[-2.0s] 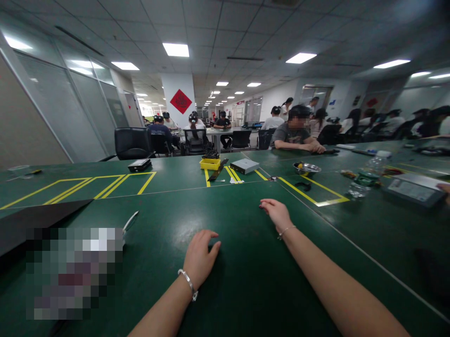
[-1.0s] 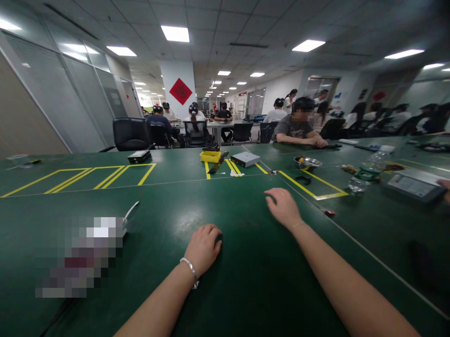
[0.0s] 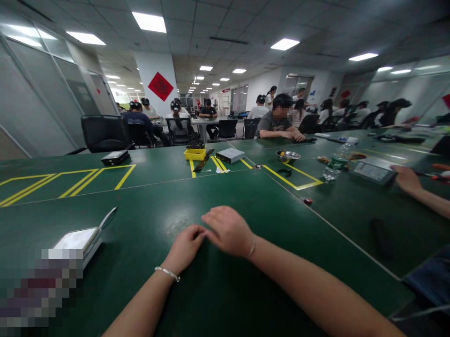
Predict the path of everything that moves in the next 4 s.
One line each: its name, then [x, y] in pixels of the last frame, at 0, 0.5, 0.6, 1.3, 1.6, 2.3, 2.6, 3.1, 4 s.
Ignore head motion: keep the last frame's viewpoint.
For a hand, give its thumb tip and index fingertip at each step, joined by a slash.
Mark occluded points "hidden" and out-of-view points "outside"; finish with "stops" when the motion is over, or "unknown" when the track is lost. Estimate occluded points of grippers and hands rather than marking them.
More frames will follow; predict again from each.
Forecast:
small black USB stick with metal plug: [306, 201] [304, 199] [304, 198] [302, 194] [286, 191] [258, 207] [243, 216] [210, 235] [204, 229]
small red plastic cap: [310, 202] [310, 202] [310, 202] [310, 202] [310, 202] [310, 202] [301, 199] [288, 193] [214, 221]
right hand: [216, 221]/[208, 210] [310, 194]/[305, 194] [309, 193]/[304, 192] [307, 187]/[304, 186] [289, 183]/[285, 182] [243, 198]/[240, 187] [302, 190]/[305, 188] [289, 189]/[283, 186] [220, 208]/[221, 206]

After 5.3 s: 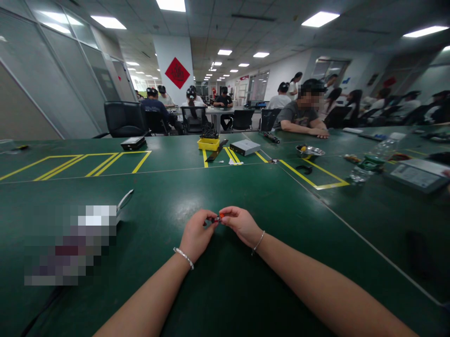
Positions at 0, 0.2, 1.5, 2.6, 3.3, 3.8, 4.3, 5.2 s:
small black USB stick with metal plug: [214, 220] [213, 220] [211, 220] [320, 199] [330, 202] hidden hidden [218, 222]
small red plastic cap: [221, 216] [220, 216] [223, 219] [324, 198] [327, 201] stops
left hand: [218, 213]/[219, 208] [218, 212]/[218, 210] [215, 214]/[214, 208] [223, 219]/[222, 207] [220, 224]/[221, 212] [217, 228]/[220, 214] stops
right hand: [223, 211]/[224, 204] [223, 212]/[222, 204] [224, 213]/[216, 205] [325, 192]/[324, 189] [252, 197]/[248, 186] [299, 183]/[300, 174] unknown

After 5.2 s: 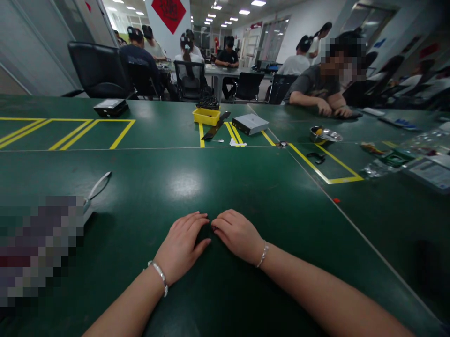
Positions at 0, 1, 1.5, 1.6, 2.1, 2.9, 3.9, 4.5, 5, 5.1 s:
small black USB stick with metal plug: [212, 226] [206, 230] [204, 234] [205, 235] [207, 235] [211, 238] [207, 236] [210, 241] [316, 192] [336, 194]
small red plastic cap: [336, 200] hidden hidden hidden [220, 229] [217, 232] [212, 228] [282, 204] [320, 191] [324, 193]
left hand: [210, 229]/[212, 212] [208, 225]/[213, 220] [208, 228]/[211, 223] [208, 229]/[212, 223] [210, 231]/[214, 225] [213, 234]/[216, 228] [211, 232]/[211, 227] [214, 236]/[216, 229] [214, 238]/[222, 228] [214, 238]/[222, 228]
right hand: [219, 220]/[215, 217] [336, 190]/[332, 189] [254, 207]/[250, 204] [233, 218]/[229, 215] [226, 229]/[218, 215] [222, 228]/[218, 222] [223, 225]/[215, 220] [217, 228]/[221, 226] [322, 182]/[319, 180] [340, 185]/[338, 184]

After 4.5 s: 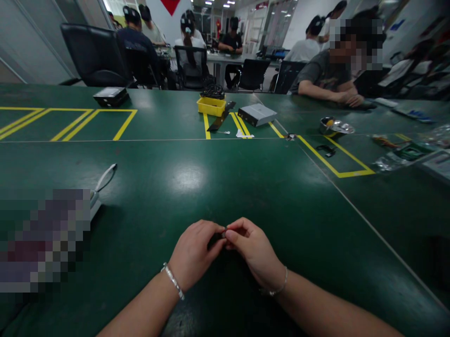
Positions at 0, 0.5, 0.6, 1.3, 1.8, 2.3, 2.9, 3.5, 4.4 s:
small black USB stick with metal plug: [223, 235] [327, 187] [346, 189] [362, 197] [362, 197] [347, 195] [236, 234] hidden hidden
small red plastic cap: [294, 199] [332, 186] [336, 187] [370, 199] [370, 199] [370, 199] [370, 199] [335, 210] [251, 237]
left hand: [225, 229]/[227, 223] [225, 232]/[232, 222] [225, 232]/[232, 222] [226, 229]/[230, 206] [228, 230]/[234, 206] [230, 227]/[233, 204] [238, 223]/[238, 215] [227, 222]/[226, 226] [230, 214]/[230, 218]
right hand: [229, 222]/[232, 220] [333, 177]/[330, 175] [351, 179]/[349, 178] [280, 203]/[274, 185] [325, 186]/[315, 176] [354, 186]/[348, 183] [248, 228]/[243, 225] [338, 184]/[343, 178] [248, 221]/[245, 216]

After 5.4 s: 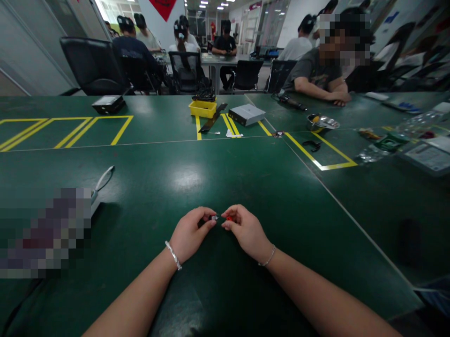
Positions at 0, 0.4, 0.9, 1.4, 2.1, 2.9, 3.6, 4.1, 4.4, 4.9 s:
small black USB stick with metal plug: [212, 218] [214, 219] [216, 220] [215, 222] [215, 222] [215, 222] [325, 184] [333, 187] [333, 187] [326, 183]
small red plastic cap: [229, 218] [225, 220] [221, 220] [219, 221] [220, 221] [222, 222] [330, 183] [340, 189] stops
left hand: [216, 212]/[219, 207] [217, 213]/[220, 208] [219, 213]/[220, 210] [218, 213]/[220, 211] [215, 216]/[218, 216] [221, 217]/[219, 208] [219, 216]/[220, 203] [219, 216]/[220, 200] stops
right hand: [229, 214]/[227, 205] [232, 210]/[223, 201] [224, 216]/[221, 193] [225, 222]/[221, 195] [227, 225]/[222, 192] [230, 212]/[219, 203] [332, 177]/[330, 173] [258, 193]/[253, 176] [244, 201]/[235, 188] [327, 177]/[325, 173]

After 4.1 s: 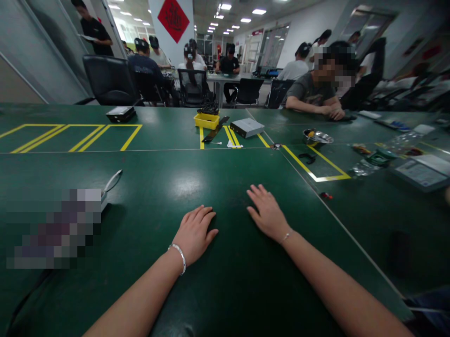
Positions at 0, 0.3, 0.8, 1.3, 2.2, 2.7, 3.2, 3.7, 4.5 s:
small black USB stick with metal plug: [323, 196] [323, 196] [320, 193] [307, 185] [206, 215] [202, 212] [204, 212] [206, 213] [207, 214]
small red plastic cap: [329, 197] [329, 197] [329, 197] [329, 197] [329, 197] [280, 201] [226, 206] [224, 206] [214, 208]
left hand: [218, 219]/[220, 204] [219, 220]/[220, 204] [219, 217]/[221, 204] [215, 214]/[219, 205] [213, 207]/[212, 209] [208, 204]/[208, 205] [209, 207]/[211, 200] [211, 207]/[212, 202] [212, 209]/[212, 205]
right hand: [255, 199]/[251, 183] [242, 206]/[234, 194] [322, 187]/[320, 183] [310, 179]/[305, 174] [290, 181]/[292, 174] [322, 191]/[318, 188] [234, 196]/[234, 194] [230, 197]/[228, 198] [219, 204]/[221, 199]

